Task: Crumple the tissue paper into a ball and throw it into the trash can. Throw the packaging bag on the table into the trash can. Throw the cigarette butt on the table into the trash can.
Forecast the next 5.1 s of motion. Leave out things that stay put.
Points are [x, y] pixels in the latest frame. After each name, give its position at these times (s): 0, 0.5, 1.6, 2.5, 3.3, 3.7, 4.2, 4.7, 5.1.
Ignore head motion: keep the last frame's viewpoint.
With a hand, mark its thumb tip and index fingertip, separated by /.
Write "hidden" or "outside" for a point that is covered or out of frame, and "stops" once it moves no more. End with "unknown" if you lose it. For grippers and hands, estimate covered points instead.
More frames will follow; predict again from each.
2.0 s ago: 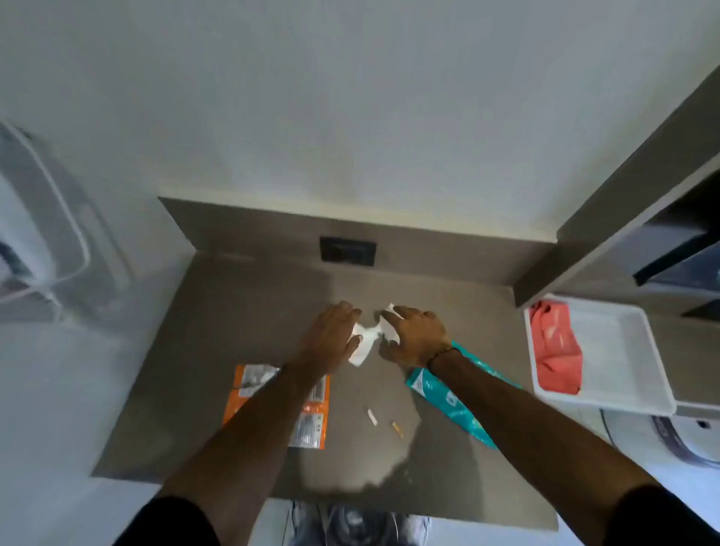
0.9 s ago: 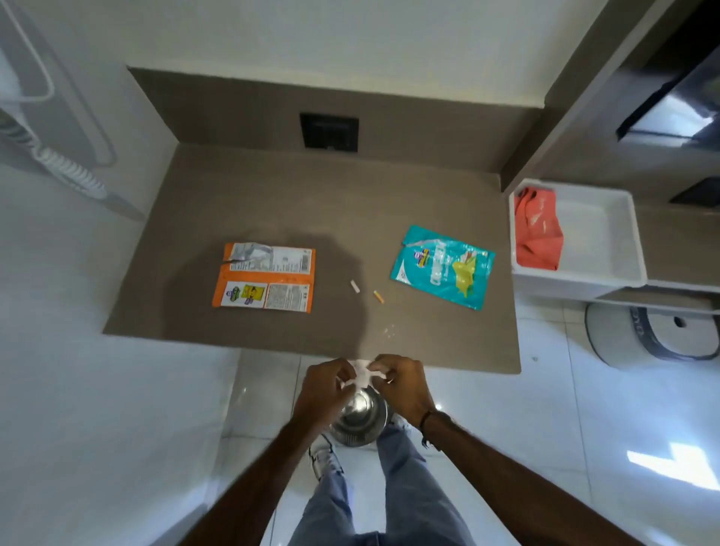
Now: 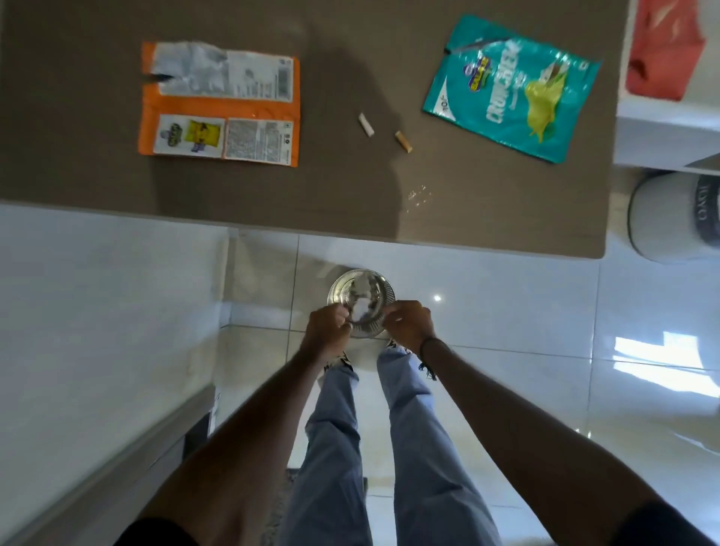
orange snack packet: [221, 105] [221, 105] [436, 50] [504, 125] [395, 288] [365, 301] stops
teal snack packet: [510, 88] [510, 88] [510, 88] [512, 163] [398, 316] [370, 314] [378, 318] stops
left hand: [343, 324]/[348, 315] [274, 222]/[285, 226] [376, 5]/[378, 6] [475, 106]/[478, 96] [314, 309]/[320, 305] [313, 313]/[319, 311] [339, 308]/[342, 304] [341, 193]/[352, 192] [363, 130]/[358, 131]
right hand: [387, 321]/[379, 318] [372, 223]/[351, 228] [516, 29]/[510, 41] [587, 111]/[581, 112] [453, 321]/[443, 309] [388, 305]/[390, 301] [386, 317]/[379, 315] [418, 216]/[401, 212] [406, 143]/[400, 145]

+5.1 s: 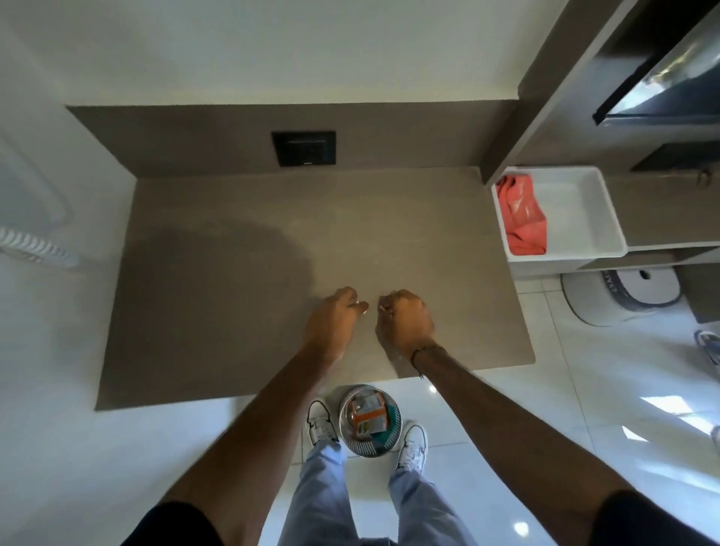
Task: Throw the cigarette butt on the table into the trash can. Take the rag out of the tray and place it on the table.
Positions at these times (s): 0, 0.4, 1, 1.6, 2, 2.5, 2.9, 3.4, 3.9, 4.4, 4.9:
white cigarette butt: [362, 308] [394, 328] hidden hidden hidden hidden hidden hidden hidden hidden hidden
red rag: [522, 215] [522, 215] [522, 215] [522, 215] [522, 215] [522, 215] [516, 221] [502, 237] [552, 241] [604, 304] [590, 354]
left hand: [360, 312]/[355, 310] [390, 334]/[396, 331] [379, 437]/[389, 440] [352, 440]/[349, 427] [386, 356]/[352, 308] [481, 263]/[455, 227] [531, 210]/[534, 197] [521, 197]/[529, 196] [555, 208]/[564, 195] [596, 309]/[599, 291] [586, 376]/[607, 297]
right hand: [389, 315]/[385, 315] [400, 339]/[386, 332] [441, 425]/[426, 425] [460, 426]/[449, 426] [429, 364]/[463, 314] [508, 266]/[551, 233] [551, 224]/[555, 228] [535, 220]/[536, 228] [610, 220]/[601, 218] [671, 282]/[646, 284] [668, 349]/[643, 354]

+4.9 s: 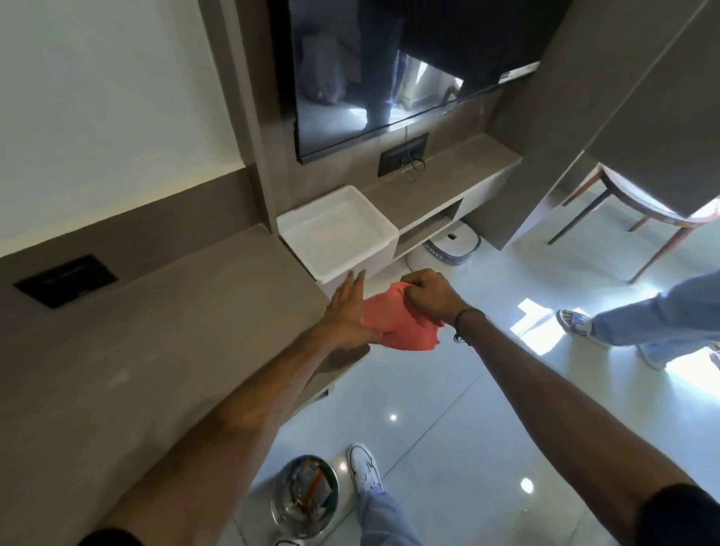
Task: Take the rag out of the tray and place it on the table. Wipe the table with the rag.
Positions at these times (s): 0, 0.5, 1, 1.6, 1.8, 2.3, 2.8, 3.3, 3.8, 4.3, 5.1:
red rag: [399, 319] [308, 334] [304, 347] [315, 329] [315, 329] [315, 329] [315, 329] [315, 329] [282, 351] [264, 479] [309, 366]
round steel trash can: [305, 495] [305, 495] [305, 495] [305, 495] [305, 495] [307, 496] [306, 517] [285, 518] [296, 521] [280, 522] [291, 514]
left hand: [383, 339]/[369, 275] [277, 322]/[274, 316] [266, 353]/[264, 343] [269, 517]/[270, 512] [268, 537]/[269, 531] [296, 526]/[283, 532] outside outside outside [247, 545]/outside outside
right hand: [411, 290]/[400, 303] [325, 309]/[326, 306] [320, 319]/[324, 312] [308, 479]/[315, 466] [310, 483]/[317, 473] [333, 487]/[338, 487] [331, 485]/[332, 481] [286, 399]/[292, 352] [253, 410]/[255, 350] [251, 498]/[240, 498] [311, 353]/[317, 356]

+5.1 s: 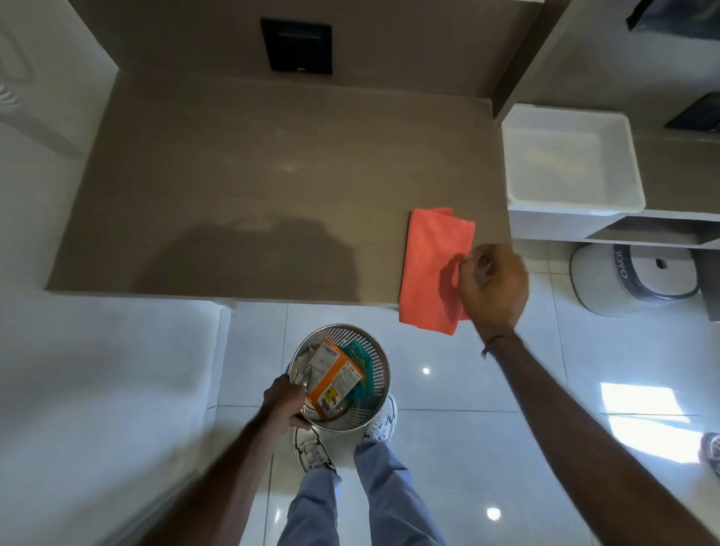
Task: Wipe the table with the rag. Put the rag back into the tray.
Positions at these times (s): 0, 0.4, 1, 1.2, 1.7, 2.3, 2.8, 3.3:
red rag: [436, 269] [436, 269] [436, 269] [436, 269] [436, 269] [443, 274] [500, 228] [518, 204]
left hand: [313, 385]/[306, 387] [326, 378]/[322, 382] [323, 374]/[325, 371] [324, 388]/[318, 378] [324, 371]/[329, 365] [439, 239]/[435, 202] [523, 178]/[533, 171] [550, 160]/[566, 158]
right hand: [466, 264]/[471, 270] [387, 359]/[394, 357] [369, 369]/[371, 359] [364, 371]/[368, 364] [370, 372]/[372, 362] [441, 296]/[448, 307] [511, 261]/[518, 265] [525, 208]/[520, 209]

